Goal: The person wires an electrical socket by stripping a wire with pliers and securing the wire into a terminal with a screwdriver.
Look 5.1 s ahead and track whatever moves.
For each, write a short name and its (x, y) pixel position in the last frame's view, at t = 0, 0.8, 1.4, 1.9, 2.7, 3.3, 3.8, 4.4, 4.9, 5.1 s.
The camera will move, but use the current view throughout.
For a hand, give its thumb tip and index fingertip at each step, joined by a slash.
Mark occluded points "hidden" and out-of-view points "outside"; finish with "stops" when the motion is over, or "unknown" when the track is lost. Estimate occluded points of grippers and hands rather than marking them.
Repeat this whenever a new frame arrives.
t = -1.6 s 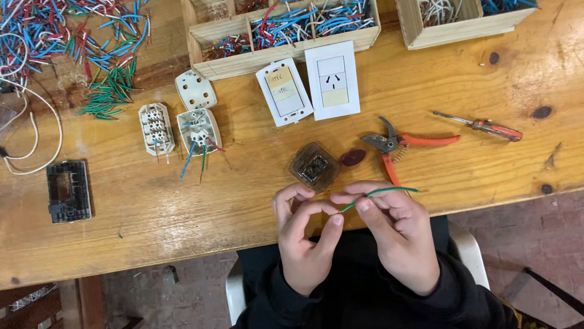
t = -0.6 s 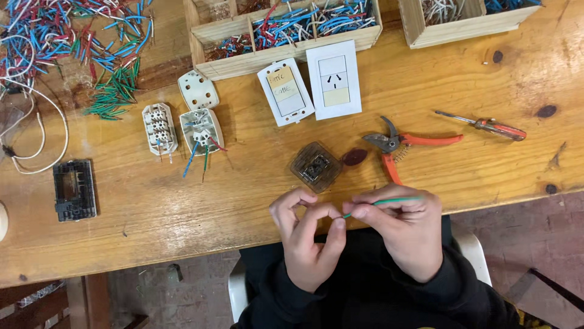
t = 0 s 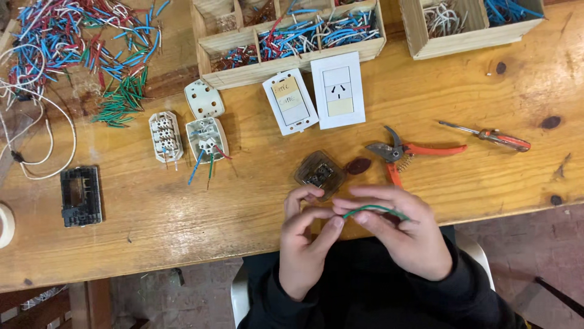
short green wire: (376, 207) (362, 187) (371, 201) (367, 198) (357, 175) (354, 176) (351, 177) (347, 180) stops
left hand: (340, 217)/(341, 216) (330, 207)/(327, 206) (333, 217)/(332, 216) (333, 214)/(330, 214) (326, 187)/(312, 171) stops
right hand: (356, 217)/(349, 197) (350, 202)/(354, 199) (347, 207)/(354, 204) (348, 207)/(353, 204) (340, 179)/(341, 169) (335, 179)/(334, 175) (335, 179)/(335, 174) (332, 179)/(331, 174) (330, 179)/(329, 174) (337, 179)/(334, 172)

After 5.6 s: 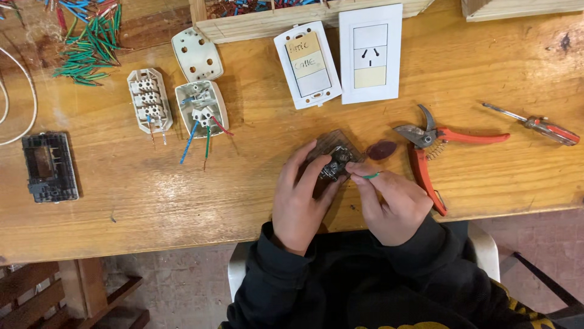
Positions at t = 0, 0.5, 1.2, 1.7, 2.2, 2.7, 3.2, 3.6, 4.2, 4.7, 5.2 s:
short green wire: (370, 176) (370, 174) (373, 173) (373, 180) (365, 185) (366, 176) (362, 188) (323, 157) (307, 151) (309, 151) (317, 143)
smoky translucent socket: (335, 158) (335, 158) (334, 158) (334, 158) (334, 162) (335, 174) (332, 180) (333, 175) (343, 166) stops
orange-handled screwdriver: (534, 123) (534, 123) (534, 123) (534, 123) (534, 123) (534, 123) (534, 123) (534, 123) (432, 208) (382, 204) (377, 202)
left hand: (340, 177)/(330, 157) (341, 177)/(330, 157) (341, 177)/(329, 157) (342, 178)/(330, 158) (346, 181)/(328, 162) (350, 193)/(327, 151) (352, 193)/(333, 159) (345, 188)/(327, 155) (342, 179)/(322, 165) stops
right hand: (352, 170)/(352, 166) (354, 172)/(353, 166) (352, 170)/(353, 164) (354, 167)/(355, 165) (349, 166)/(356, 167) (349, 171)/(348, 168) (343, 179)/(342, 173) (468, 169)/(511, 131) (460, 216)/(458, 199) (376, 214)/(392, 202) (374, 224)/(374, 196)

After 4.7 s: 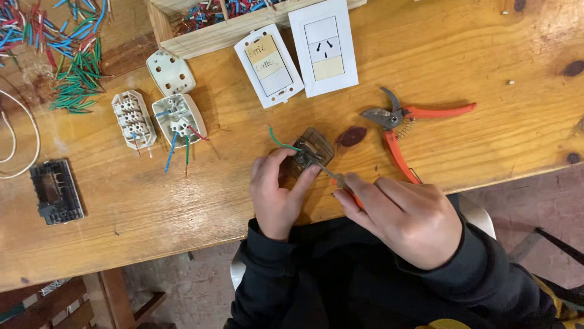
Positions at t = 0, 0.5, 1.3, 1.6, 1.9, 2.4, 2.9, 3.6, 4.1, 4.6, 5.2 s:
short green wire: (279, 144) (284, 135) (287, 140) (287, 140) (288, 143) (293, 137) (293, 136) (288, 135) (292, 136) (290, 136) (287, 132)
orange-handled screwdriver: (345, 183) (336, 183) (349, 184) (349, 180) (352, 182) (352, 175) (357, 170) (360, 162) (357, 170) (342, 165) (348, 173)
right hand: (340, 193)/(352, 179) (337, 202)/(332, 175) (351, 191)/(374, 189) (368, 201)/(358, 189) (363, 191)/(366, 179) (367, 195)/(349, 179) (349, 175)/(356, 172) (349, 168)/(360, 159) (354, 181)/(358, 176) (364, 194)/(356, 180) (348, 172)/(354, 163)

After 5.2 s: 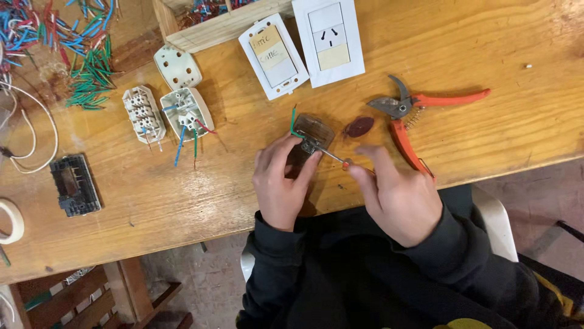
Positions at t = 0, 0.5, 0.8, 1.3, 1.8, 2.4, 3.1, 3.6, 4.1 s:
short green wire: (293, 125) (311, 126) (312, 131) (332, 147) (339, 135) (359, 152) (390, 137) (380, 130) (380, 130)
smoky translucent socket: (308, 140) (308, 139) (307, 140) (309, 147) (314, 147) (347, 149) (373, 136) (348, 135) (348, 135)
orange-handled screwdriver: (349, 165) (322, 152) (321, 159) (248, 171) (303, 180) outside (499, 107) (499, 107) hidden
left hand: (319, 153)/(300, 139) (320, 153)/(294, 130) (320, 152)/(296, 129) (324, 163)/(288, 126) (326, 163)/(290, 124) (349, 167)/(334, 125) (364, 164)/(355, 127) (340, 211)/(340, 192) (141, 192)/(141, 183)
right hand: (355, 165)/(361, 156) (353, 173)/(351, 161) (360, 159)/(365, 172) (315, 146)/(315, 146) (344, 162)/(357, 142) (515, 96)/(528, 88) (420, 168)/(431, 123) unknown

